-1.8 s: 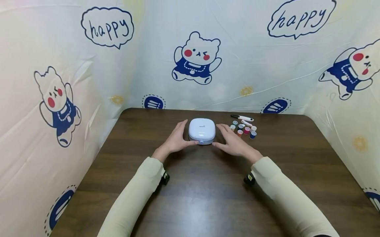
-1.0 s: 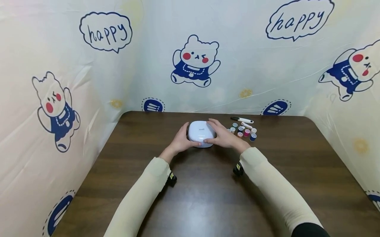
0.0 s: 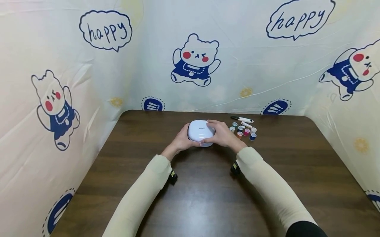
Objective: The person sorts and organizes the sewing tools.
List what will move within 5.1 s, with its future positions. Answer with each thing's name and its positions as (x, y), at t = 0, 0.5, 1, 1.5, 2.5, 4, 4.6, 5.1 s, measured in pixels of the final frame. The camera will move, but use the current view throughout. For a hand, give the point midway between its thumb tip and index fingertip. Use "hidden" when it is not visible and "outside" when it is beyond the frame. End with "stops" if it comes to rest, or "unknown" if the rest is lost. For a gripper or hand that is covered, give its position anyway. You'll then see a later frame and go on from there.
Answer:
right hand: (198, 132) (198, 132) (199, 130) (199, 127) (200, 121) (207, 112) stops

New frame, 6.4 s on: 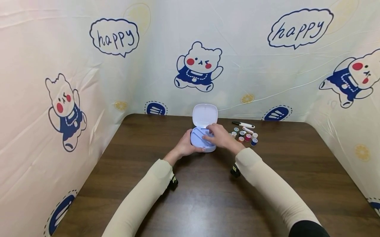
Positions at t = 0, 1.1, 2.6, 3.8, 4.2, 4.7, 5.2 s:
lavender insert tray: (203, 138) (203, 138) (210, 136) (219, 141) (222, 142) (226, 144) (229, 147)
right hand: (199, 134) (196, 137) (204, 134) (212, 139) (216, 141) (220, 142) (222, 146)

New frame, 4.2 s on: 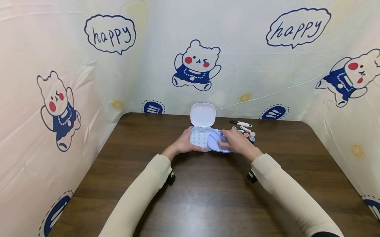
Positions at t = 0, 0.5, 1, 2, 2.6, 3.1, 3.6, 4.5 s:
lavender insert tray: (220, 141) (224, 142) (226, 146) (224, 158) (218, 165) (212, 169) (209, 171) (209, 171)
right hand: (213, 139) (217, 141) (220, 145) (217, 156) (210, 163) (203, 167) (200, 170) (222, 145)

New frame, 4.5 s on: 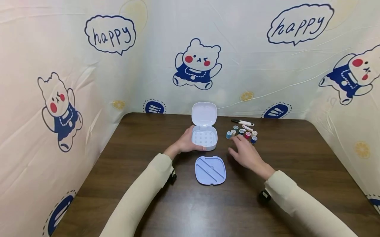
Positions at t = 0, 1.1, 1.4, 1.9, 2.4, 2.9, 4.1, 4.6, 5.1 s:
orange thread spool: hidden (240, 137) (238, 138) (231, 139) (224, 136) (217, 134) (204, 130) (200, 130) (197, 132)
right hand: (224, 144) (235, 137) (232, 137) (227, 135) (220, 133) (212, 131) (198, 129) (194, 129) (191, 131)

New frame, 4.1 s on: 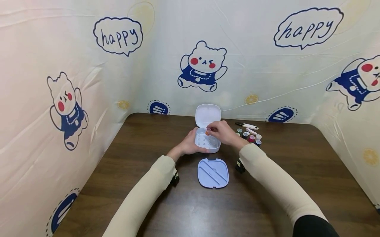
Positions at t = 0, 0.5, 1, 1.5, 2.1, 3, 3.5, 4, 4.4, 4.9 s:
orange thread spool: (208, 132) (203, 133) (201, 134) stops
right hand: (202, 131) (198, 131) (195, 133) (194, 134) (195, 134) (211, 137) (216, 144) (230, 139) (229, 140) (226, 137)

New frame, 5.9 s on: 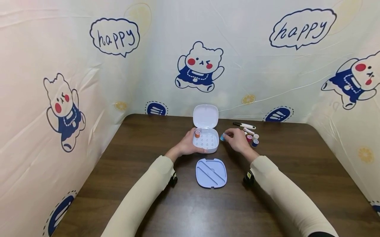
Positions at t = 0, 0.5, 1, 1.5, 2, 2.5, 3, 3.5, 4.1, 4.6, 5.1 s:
light blue thread spool: (223, 138) (219, 134) (212, 132) (207, 131) (204, 133) stops
right hand: (219, 134) (215, 131) (207, 129) (201, 130) (199, 133) (197, 133) (196, 134) (200, 135) (207, 136) (219, 135) (228, 134)

